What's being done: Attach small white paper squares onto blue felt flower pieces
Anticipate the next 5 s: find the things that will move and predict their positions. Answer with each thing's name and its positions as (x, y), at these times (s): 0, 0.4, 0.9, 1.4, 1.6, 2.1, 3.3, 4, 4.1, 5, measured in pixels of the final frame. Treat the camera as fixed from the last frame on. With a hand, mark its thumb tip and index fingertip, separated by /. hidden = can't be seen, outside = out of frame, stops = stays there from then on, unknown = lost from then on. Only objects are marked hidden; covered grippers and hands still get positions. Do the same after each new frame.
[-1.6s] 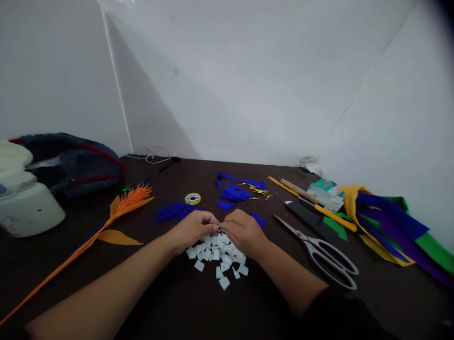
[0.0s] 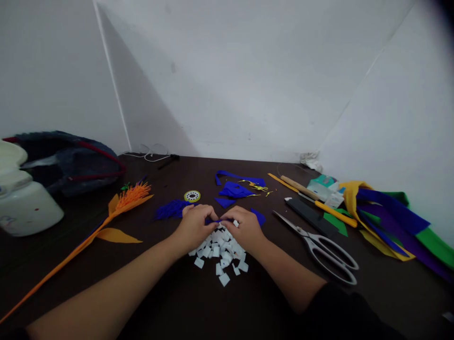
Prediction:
left hand: (217, 224)/(217, 224) (221, 223)/(222, 223) (217, 222)/(218, 224) (219, 221)/(220, 221) (219, 221)/(219, 223) (223, 225)/(222, 219) (224, 225)/(220, 226) (227, 224)/(226, 231) stops
right hand: (224, 223)/(220, 221) (225, 221)/(223, 222) (224, 221)/(223, 219) (224, 220)/(222, 217) (225, 219)/(223, 220) (225, 218)/(224, 219) (229, 211)/(232, 224) (226, 213)/(231, 219) stops

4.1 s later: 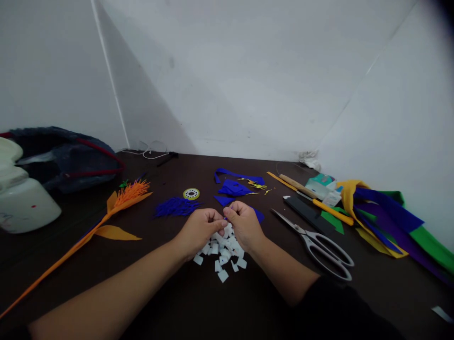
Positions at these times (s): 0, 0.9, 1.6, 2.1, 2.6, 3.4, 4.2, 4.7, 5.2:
left hand: (227, 221)/(224, 230) (228, 220)/(224, 230) (228, 222)/(225, 234) (228, 220)/(225, 233) (228, 219)/(227, 230) (227, 222)/(226, 233) (226, 227)/(217, 230) (230, 230)/(223, 228) (228, 225)/(222, 231)

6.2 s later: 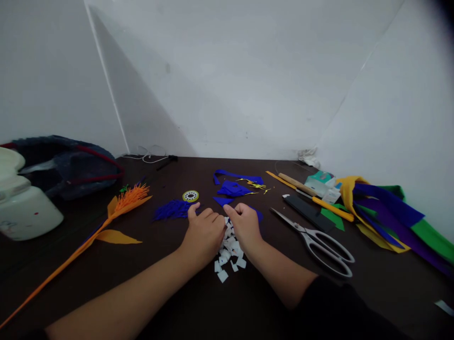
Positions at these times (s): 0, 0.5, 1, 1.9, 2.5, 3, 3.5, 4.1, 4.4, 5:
left hand: (223, 225)/(221, 230) (222, 227)/(219, 229) (225, 217)/(223, 228) (225, 222)/(221, 231) (223, 220)/(220, 222) (220, 218)/(218, 220) (222, 218)/(223, 224) (223, 217)/(223, 225) (224, 216)/(222, 223) (224, 223)/(220, 230)
right hand: (227, 206)/(237, 219) (231, 203)/(240, 217) (232, 201)/(229, 212) (226, 206)/(232, 216) (229, 205)/(236, 214) (231, 215)/(223, 212) (229, 218)/(223, 218) (244, 204)/(246, 210) (228, 216)/(222, 209) (221, 212)/(226, 219)

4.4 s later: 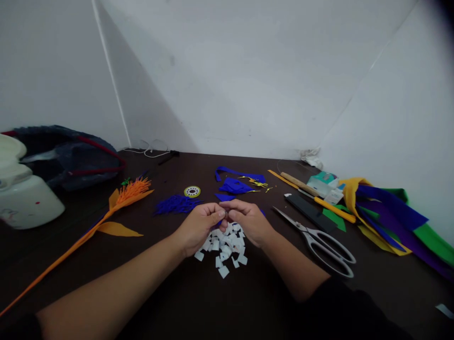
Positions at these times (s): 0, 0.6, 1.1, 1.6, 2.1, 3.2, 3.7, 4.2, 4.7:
pile of twisted blue petals: (175, 205) (175, 205) (183, 202) (194, 202) (202, 199) (197, 202) (204, 197) (186, 194) (186, 194)
yellow and white tape roll: (192, 191) (192, 191) (192, 191) (192, 191) (202, 188) stops
left hand: (227, 212)/(224, 220) (227, 219)/(222, 226) (188, 205)/(186, 191) (199, 207)/(195, 196) (195, 192)/(197, 186) (187, 195)/(188, 186) (201, 202)/(206, 193) (205, 211)/(212, 212) (207, 217)/(213, 216)
right hand: (231, 212)/(224, 206) (224, 208)/(228, 215) (236, 204)/(234, 208) (220, 233)/(216, 218) (218, 246)/(210, 223) (219, 234)/(214, 217) (219, 223)/(215, 212) (227, 221)/(222, 218) (235, 208)/(230, 207)

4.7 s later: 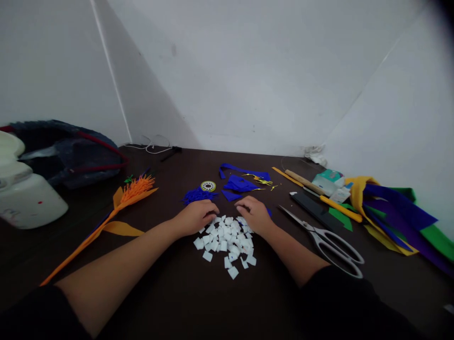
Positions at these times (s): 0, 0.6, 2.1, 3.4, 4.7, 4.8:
stack of blue paper triangles: (269, 212) (259, 206) (220, 201) (229, 201) stops
left hand: (215, 216)/(220, 215) (216, 213)/(220, 213) (219, 197)/(213, 204) (227, 203)/(224, 207) (226, 205)/(223, 206) (227, 207)/(224, 206)
right hand: (242, 207)/(237, 206) (258, 207)/(255, 205) (250, 191)/(230, 189) (232, 206)/(232, 207) (233, 203)/(234, 197) (234, 203)/(234, 197)

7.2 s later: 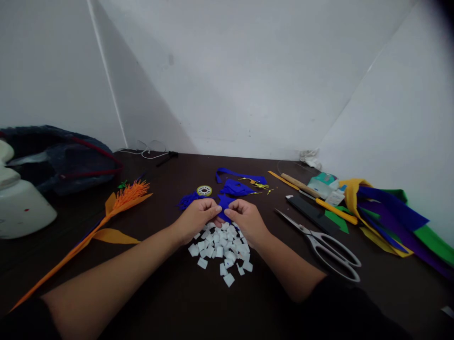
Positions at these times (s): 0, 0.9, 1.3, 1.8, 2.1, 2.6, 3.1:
stack of blue paper triangles: (224, 207) (225, 206) (224, 206) (230, 206) (250, 207) (251, 210) hidden
left hand: (223, 208)/(219, 216) (227, 217)/(222, 215) (223, 213)/(222, 217) (223, 212)/(221, 216) (219, 210)/(218, 212) (219, 210)/(219, 212) (223, 213)/(223, 214)
right hand: (226, 212)/(229, 212) (230, 208)/(232, 202) (230, 209)/(230, 204) (237, 203)/(236, 205) (255, 201)/(257, 205) (254, 196)/(253, 198) (227, 217)/(223, 203)

